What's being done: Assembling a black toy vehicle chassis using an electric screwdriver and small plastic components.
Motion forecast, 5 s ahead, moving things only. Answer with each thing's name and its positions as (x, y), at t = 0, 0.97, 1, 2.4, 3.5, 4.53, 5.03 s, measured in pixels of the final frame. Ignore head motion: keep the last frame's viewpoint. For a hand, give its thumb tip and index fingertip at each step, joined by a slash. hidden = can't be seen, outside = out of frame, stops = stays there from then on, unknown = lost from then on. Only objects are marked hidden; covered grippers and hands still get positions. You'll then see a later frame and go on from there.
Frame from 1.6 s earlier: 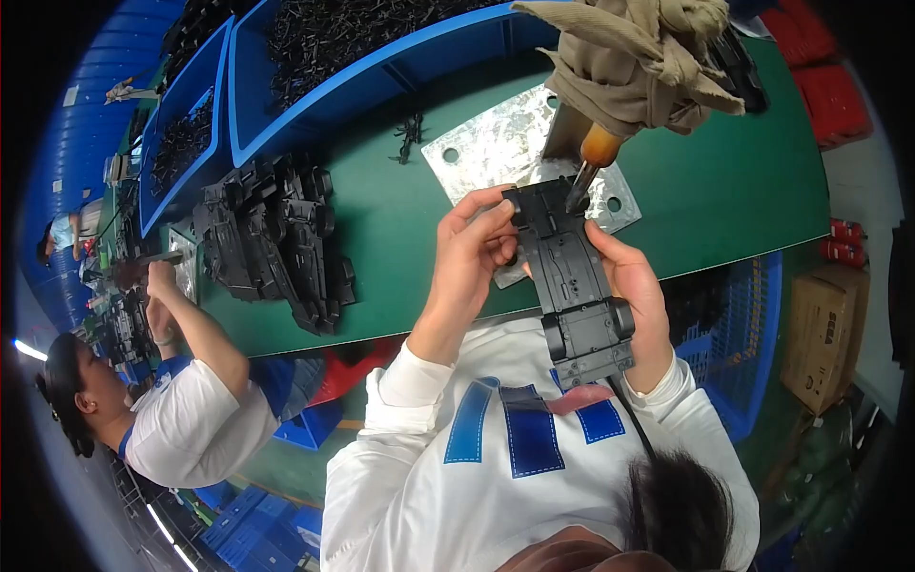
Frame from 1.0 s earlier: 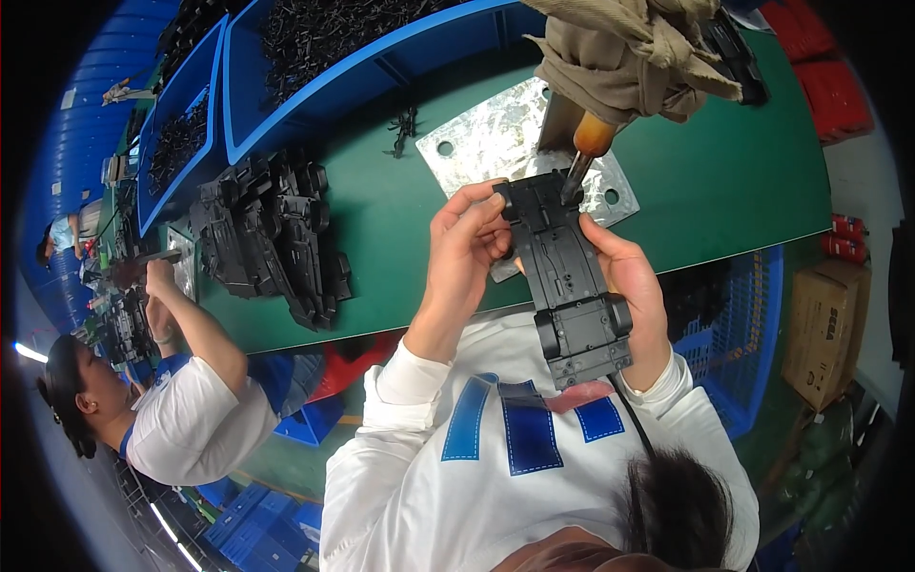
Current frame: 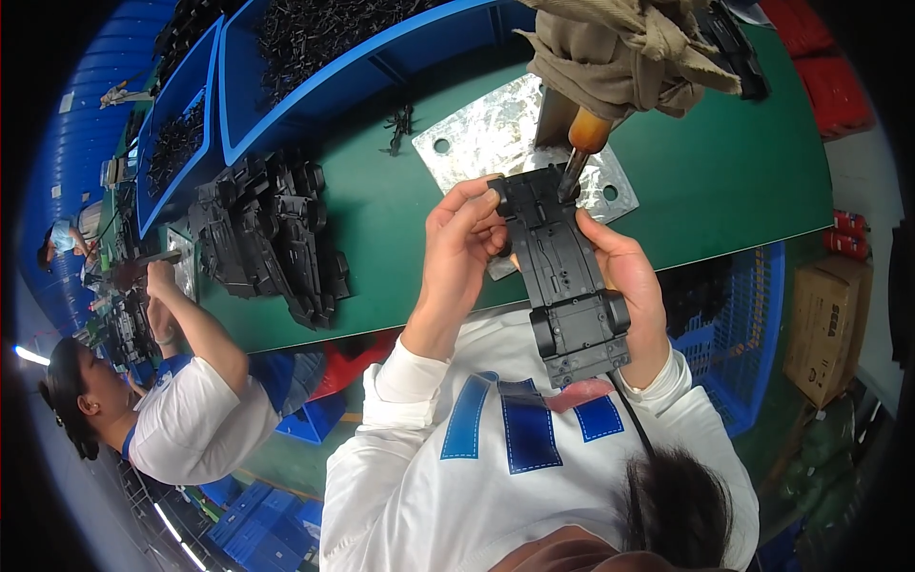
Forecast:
black toy car chassis: (559, 275) (562, 276) (561, 277) (564, 273) (563, 274) (562, 274) (564, 293)
left hand: (487, 192)/(499, 183) (489, 194)/(497, 188) (490, 194)/(498, 188) (494, 193)/(500, 188) (491, 196)/(501, 188) (489, 198)/(500, 186) (496, 215)/(504, 208)
right hand: (585, 218)/(539, 222) (587, 220)/(539, 226) (586, 220)/(539, 227) (588, 216)/(542, 224) (589, 217)/(540, 223) (588, 218)/(540, 224) (589, 237)/(543, 245)

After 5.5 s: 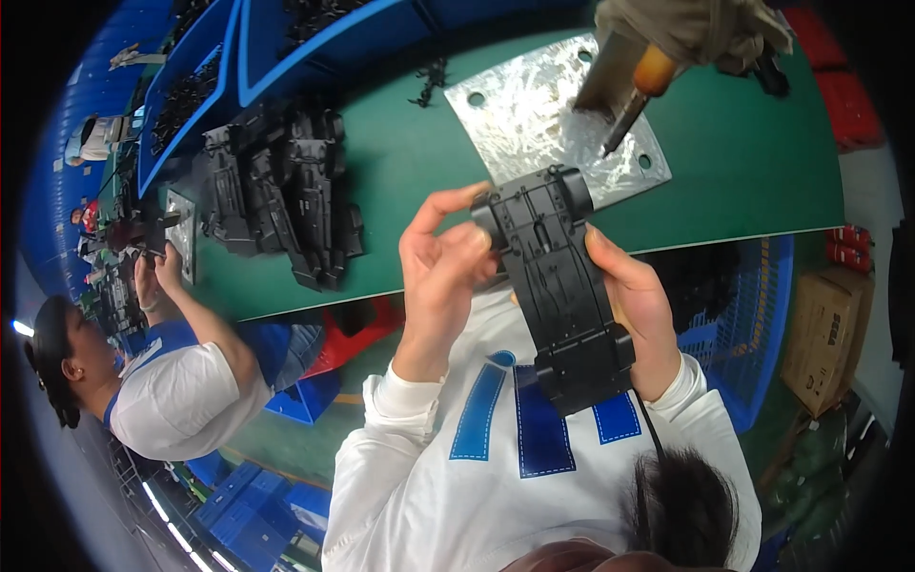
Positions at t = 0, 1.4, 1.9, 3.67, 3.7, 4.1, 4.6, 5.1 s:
black toy car chassis: (556, 286) (521, 414) (515, 403) (550, 432) (551, 431) (534, 247) (527, 252) (515, 250)
left hand: (481, 235)/(480, 187) (459, 477)/(373, 378) (442, 432)/(388, 364) (477, 499)/(378, 406) (477, 499)/(382, 409) (439, 239)/(424, 156) (439, 202)/(443, 149) (433, 204)/(439, 150)
right hand: (596, 229)/(539, 230) (635, 410)/(580, 396) (643, 382)/(595, 378) (663, 407)/(618, 400) (662, 408)/(617, 402) (598, 213)/(533, 215) (579, 187)/(518, 189) (571, 188)/(509, 185)

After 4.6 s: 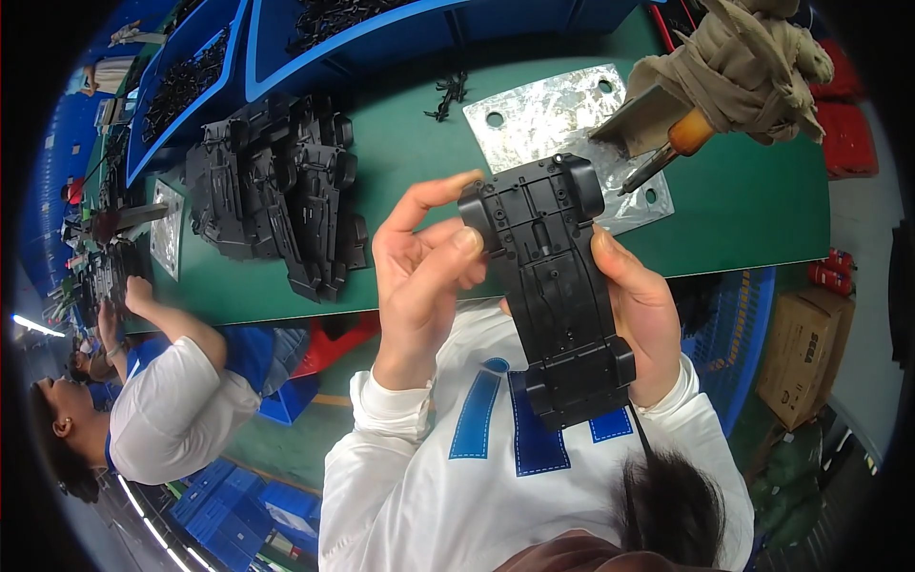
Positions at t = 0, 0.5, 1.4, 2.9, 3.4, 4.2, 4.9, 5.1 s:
black toy car chassis: (553, 289) (547, 287) (549, 289) (233, 187) (237, 204) stops
black toy car chassis: hidden hidden hidden (721, 47) (726, 54) (730, 58) (812, 318) (621, 351)
small black plastic axle part: (448, 99) (448, 99) (448, 99) (448, 99) (448, 99) (436, 95) (434, 119) (415, 137)
left hand: (470, 233)/(470, 175) (464, 235)/(466, 175) (465, 234)/(467, 175) (255, 196)/(229, 208) (416, 151)/(395, 139) (457, 118)/(456, 108) (447, 135)/(423, 123) (441, 142)/(413, 130)
right hand: (601, 227)/(540, 221) (594, 228)/(533, 218) (595, 231)/(534, 216) (752, 72)/(767, 62) (765, 81)/(772, 66) (767, 72)/(771, 70) (808, 360)/(767, 310) (707, 396)/(600, 350)

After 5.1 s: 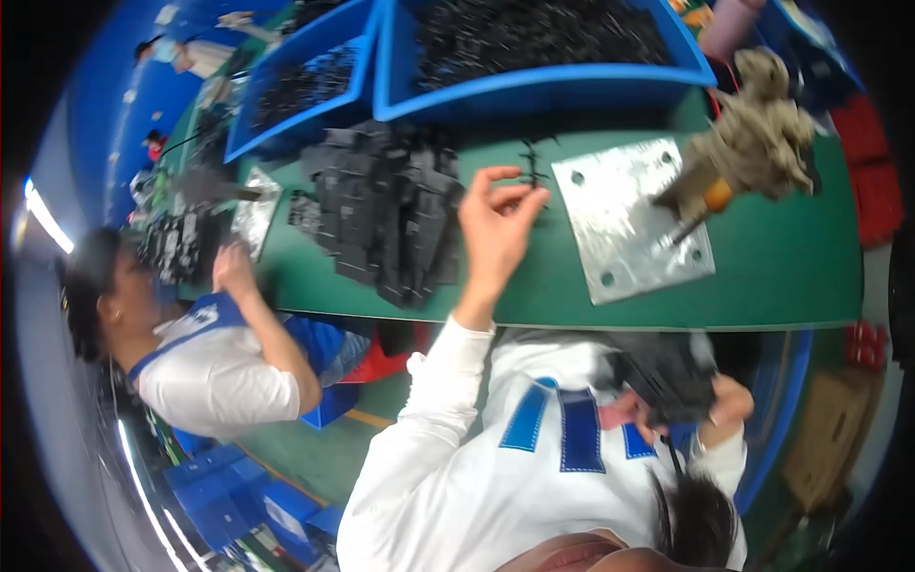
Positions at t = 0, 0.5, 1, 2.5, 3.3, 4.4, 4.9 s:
black toy car chassis: (662, 376) (604, 297) (602, 308) (498, 302) (540, 288) (584, 310) (573, 328)
small black plastic axle part: (526, 182) (540, 233) (512, 249) (442, 287) (474, 222) (561, 269) (537, 267)
left hand: (545, 191)/(524, 176) (539, 243)/(540, 238) (505, 250)/(519, 244) (433, 283)/(438, 270) (470, 231)/(479, 219) (544, 284)/(552, 269) (514, 271)/(519, 254)
right hand: (728, 420)/(645, 376) (636, 337)/(580, 305) (647, 296)/(588, 283) (519, 277)/(512, 256) (546, 300)/(537, 263) (587, 306)/(580, 254) (608, 275)/(551, 271)

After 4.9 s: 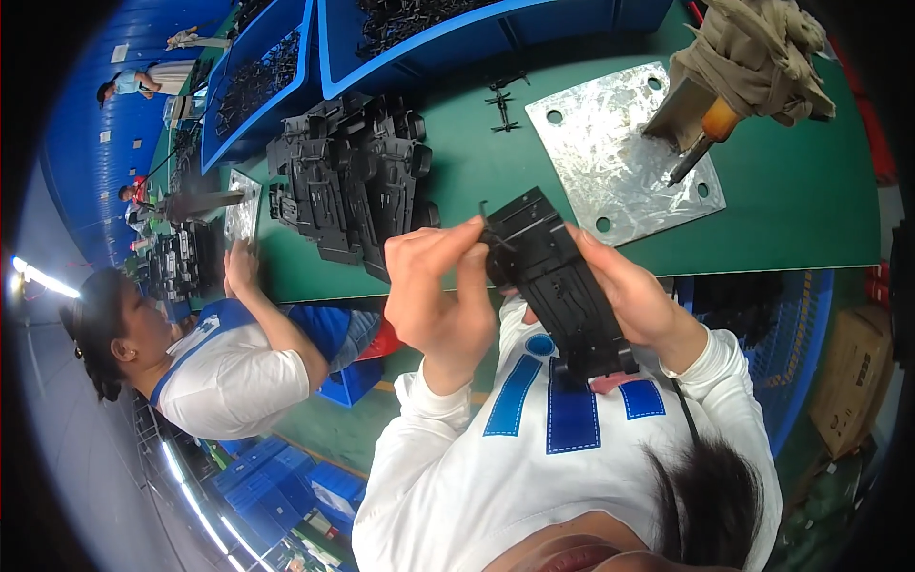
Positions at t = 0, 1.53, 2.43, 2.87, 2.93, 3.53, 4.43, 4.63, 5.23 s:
black toy car chassis: (558, 289) (541, 286) (541, 292) (537, 292) (538, 291) (537, 292) (536, 293) (541, 287) (526, 251)
small black plastic axle part: (495, 232) (521, 232) (526, 236) (525, 242) (526, 244) (524, 245) (507, 246) (487, 244) (399, 258)
left hand: (474, 239)/(469, 222) (500, 253)/(507, 230) (505, 259)/(512, 239) (505, 262)/(510, 246) (504, 262)/(510, 249) (502, 263)/(507, 250) (488, 260)/(491, 250) (471, 257)/(472, 248) (387, 267)/(365, 259)
right hand: (586, 224)/(525, 227) (531, 287)/(523, 215) (533, 296)/(531, 222) (535, 299)/(530, 228) (535, 299)/(530, 228) (534, 298)/(530, 228) (534, 301)/(527, 231) (539, 291)/(535, 218) (554, 203)/(539, 184)

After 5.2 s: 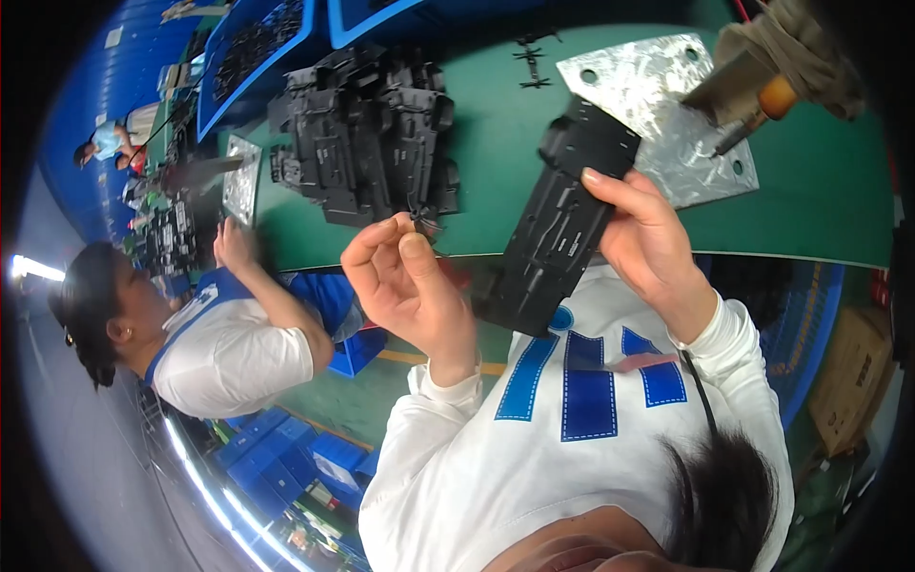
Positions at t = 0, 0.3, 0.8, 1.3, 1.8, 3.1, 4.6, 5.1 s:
black toy car chassis: (562, 222) (557, 223) (597, 323) (589, 259) (573, 262) (590, 267) (611, 267) (614, 273)
small black plastic axle part: (422, 225) (450, 236) (527, 222) (509, 200) (546, 214) (564, 235) (600, 247) (604, 251)
left hand: (409, 235)/(383, 225) (432, 228)/(391, 222) (497, 227)/(438, 196) (486, 208)/(420, 227) (532, 222)/(510, 238) (559, 243)/(531, 272) (575, 253)/(574, 223) (581, 262)/(576, 232)
right hand: (595, 171)/(577, 150) (604, 201)/(572, 169) (571, 188)/(504, 241) (601, 227)/(533, 186) (574, 283)/(552, 151) (586, 254)/(571, 187) (638, 209)/(628, 219) (637, 213)/(630, 223)

